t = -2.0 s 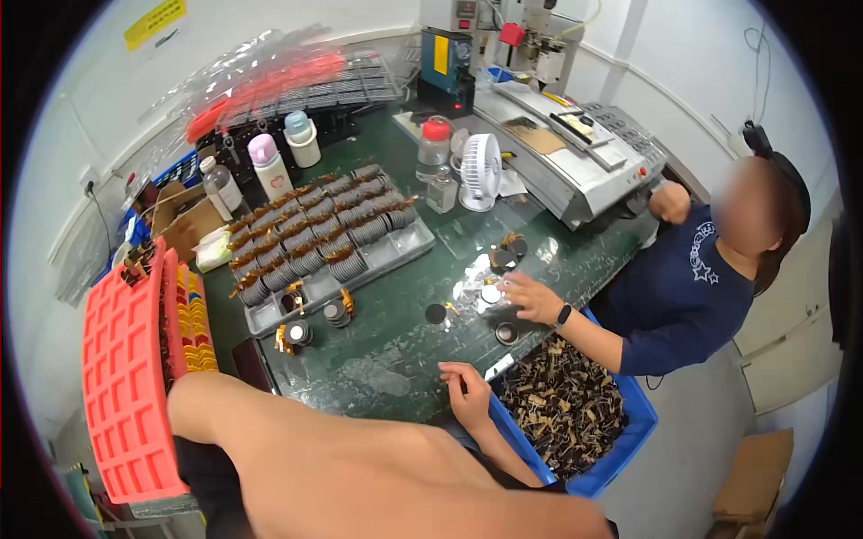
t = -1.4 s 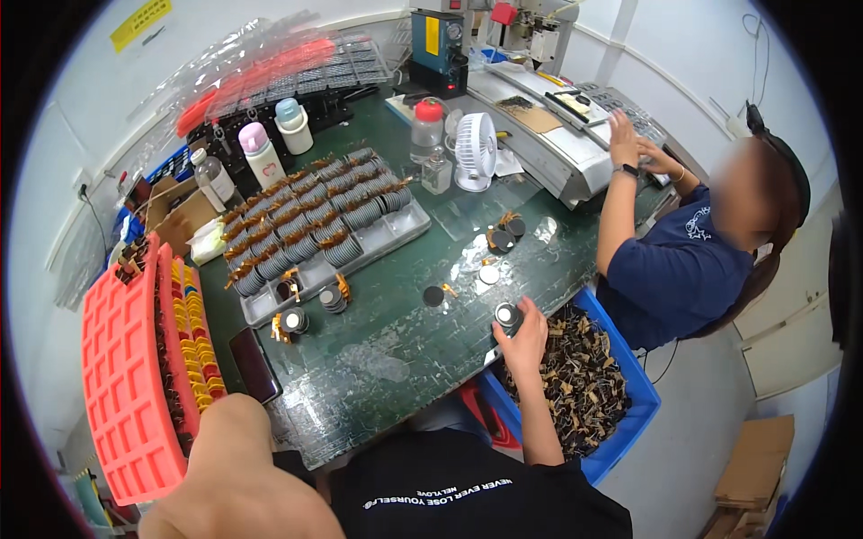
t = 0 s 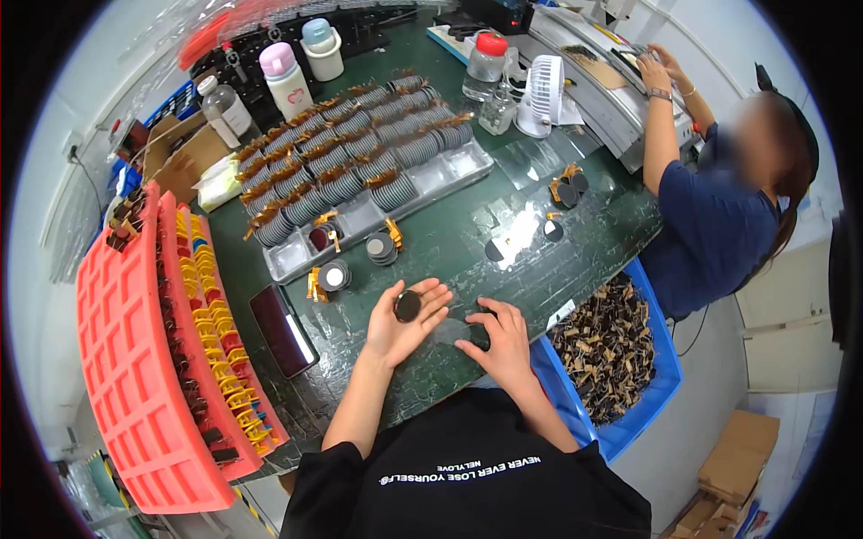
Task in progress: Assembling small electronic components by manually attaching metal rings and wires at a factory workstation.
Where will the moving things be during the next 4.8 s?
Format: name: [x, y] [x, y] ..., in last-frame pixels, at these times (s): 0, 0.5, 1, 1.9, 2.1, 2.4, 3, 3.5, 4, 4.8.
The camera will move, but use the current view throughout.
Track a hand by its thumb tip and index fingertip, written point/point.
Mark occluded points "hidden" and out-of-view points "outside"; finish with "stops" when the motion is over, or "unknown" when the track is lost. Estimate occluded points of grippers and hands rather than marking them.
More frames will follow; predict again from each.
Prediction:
round black display module in metal ring: [407, 306] [402, 295] [384, 300] [287, 309] [288, 310] [288, 311] [232, 345] [600, 350] [631, 346] [614, 346]
clear round cover disc: [477, 333] [475, 337] [472, 336] [429, 314] [428, 313] [428, 316] [431, 318] hidden hidden hidden
left hand: [399, 279]/[435, 278] [404, 287]/[437, 285] [394, 284]/[429, 280] [407, 282]/[465, 282] unknown
right hand: [464, 343]/[475, 320] [462, 344]/[468, 330] [459, 338]/[467, 313] [450, 322]/[456, 312] [449, 318]/[457, 308] [444, 319]/[452, 308] [445, 316]/[454, 303] [458, 342]/[456, 333] [567, 323]/[574, 310] [613, 284]/[614, 282]

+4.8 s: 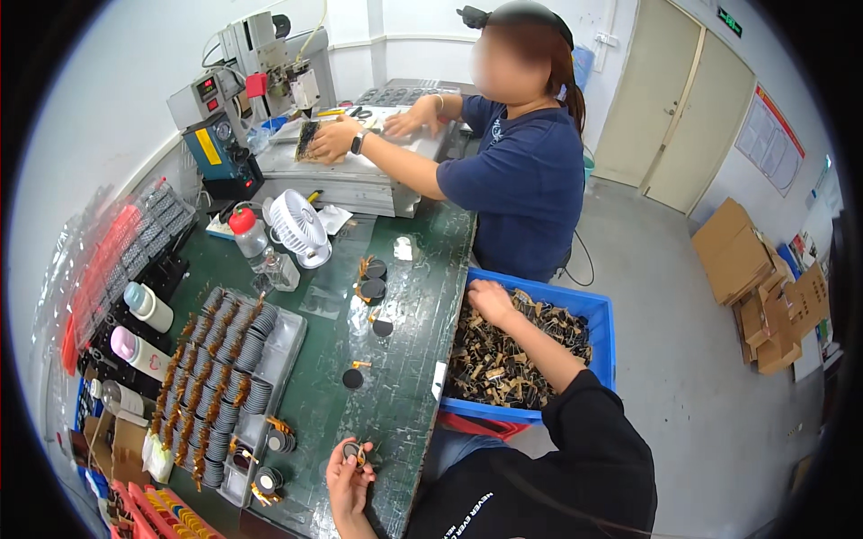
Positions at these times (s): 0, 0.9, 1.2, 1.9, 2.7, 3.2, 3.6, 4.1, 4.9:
round black display module in metal ring: [353, 451] [356, 450] [358, 448] [362, 446] [363, 453] [325, 462] [321, 460] [340, 449] [367, 436]
black binder clip with tape: hidden [382, 425] [381, 426] [377, 435] [374, 444] [339, 477] [335, 476] [353, 470] [360, 450]
black binder clip with tape: hidden hidden hidden hidden hidden hidden hidden [495, 318] [371, 414]
left hand: [351, 454]/[351, 437] [365, 448]/[355, 437] [365, 447]/[356, 435] [371, 449]/[352, 432] [373, 456]/[361, 441] [325, 463]/[320, 441] [320, 463]/[317, 442] [354, 455]/[331, 433] [365, 445]/[350, 431]
right hand: [479, 301]/[479, 299] [399, 421]/[401, 402] [396, 413]/[403, 401] [389, 424]/[403, 412] [401, 427]/[396, 398] [476, 326]/[476, 318] [467, 332]/[471, 327] [484, 318]/[494, 310] [378, 403]/[374, 393]

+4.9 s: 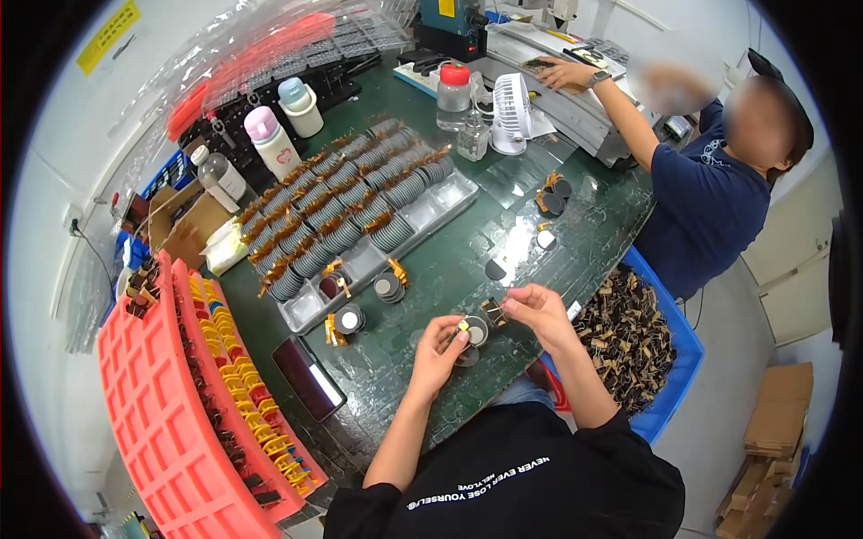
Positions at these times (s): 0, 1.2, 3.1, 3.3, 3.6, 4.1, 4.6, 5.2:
round black display module in metal ring: [475, 330] [445, 339] [149, 297] hidden hidden hidden hidden hidden
black binder clip with tape: [458, 340] [435, 345] [151, 283] hidden hidden hidden hidden hidden
black binder clip with tape: [492, 311] [467, 332] [146, 309] hidden hidden hidden hidden hidden
left hand: [468, 337]/[460, 316] [456, 344]/[451, 334] [148, 331]/[132, 307] [399, 516]/[402, 489] [458, 365]/[462, 352] [465, 350]/[476, 326] [475, 359]/[487, 326] [472, 359]/[481, 326]
right hand: [508, 306]/[507, 295] [508, 318]/[512, 297] [502, 323]/[506, 319] [503, 320]/[507, 318] [493, 325]/[500, 325] [489, 324]/[491, 340] [469, 348]/[489, 342] [469, 342]/[483, 338]

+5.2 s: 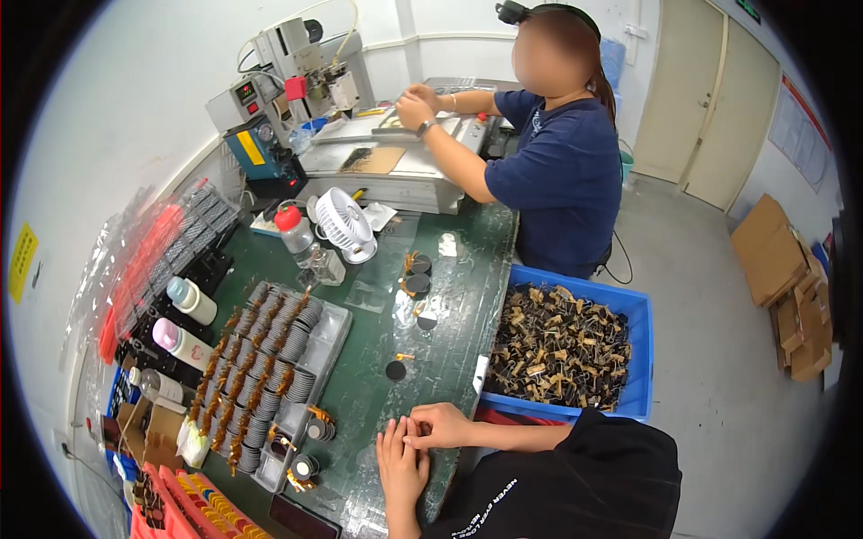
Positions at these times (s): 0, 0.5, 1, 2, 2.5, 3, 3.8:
left hand: [423, 449]/[412, 422] [425, 447]/[411, 420] [425, 447]/[412, 423] [409, 445]/[403, 430] [406, 445]/[399, 435] [403, 446]/[397, 436] [381, 447]/[382, 436]
right hand: [408, 440]/[421, 429] [409, 436]/[422, 428] [409, 432]/[423, 428] [401, 444]/[418, 438] [403, 461]/[413, 452] [400, 453]/[411, 448] [411, 443]/[434, 444]

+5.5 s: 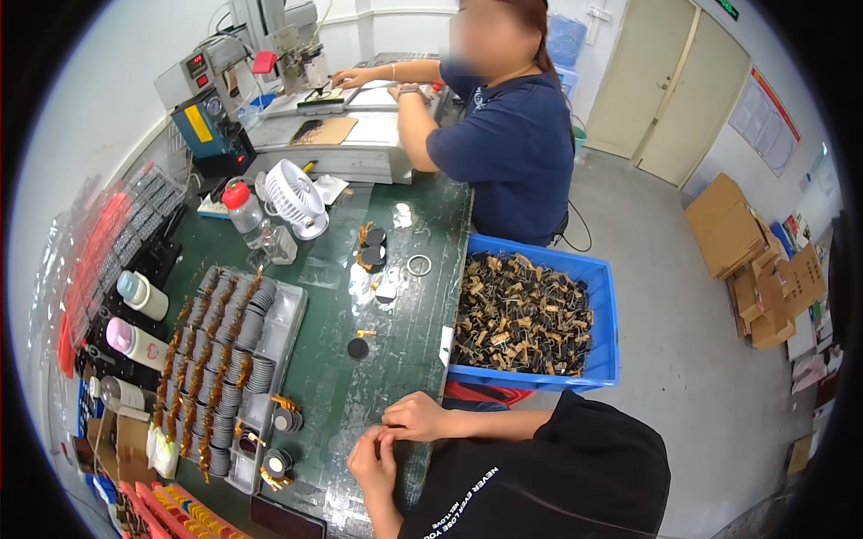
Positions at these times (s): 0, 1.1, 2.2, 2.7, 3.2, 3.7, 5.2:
round display disc with orange flex cable: [357, 349] [357, 349] [379, 393] [372, 420] [373, 423] [370, 421] [367, 419]
thin metal ring: [419, 265] [365, 407] [361, 428] stops
left hand: [391, 432]/[382, 429] [349, 427]/[359, 407] [343, 428]/[358, 406] [347, 428]/[363, 405] [352, 428]/[365, 405] [353, 427]/[362, 405] [359, 429]/[356, 410]
right hand: [385, 433]/[394, 424] [386, 406]/[366, 369] [389, 392]/[384, 382] [399, 425]/[388, 424] [401, 426]/[395, 427] [395, 430]/[388, 428] [388, 424]/[387, 414]

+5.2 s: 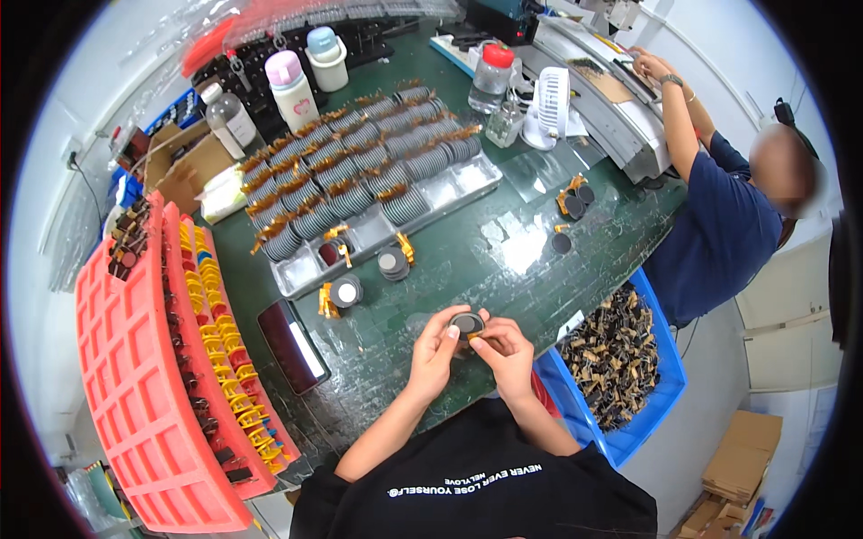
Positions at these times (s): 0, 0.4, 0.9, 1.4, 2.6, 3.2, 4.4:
round display disc with orange flex cable: [467, 323] [465, 323] [446, 324] [405, 322] [411, 322] [410, 325] [434, 336]
thin metal ring: [467, 325] [465, 325] [446, 324] [405, 322] [411, 322] [410, 325] [434, 336]
left hand: [455, 326]/[464, 308] [454, 325]/[462, 306] [428, 312]/[455, 296] [391, 307]/[414, 292] [392, 304]/[415, 290] [395, 306]/[421, 295] [400, 305]/[450, 299]
right hand: [473, 342]/[481, 334] [472, 336]/[474, 335] [460, 341]/[470, 334] [451, 360]/[464, 331] [450, 343]/[450, 326] [457, 335]/[458, 327] [463, 344]/[464, 332]

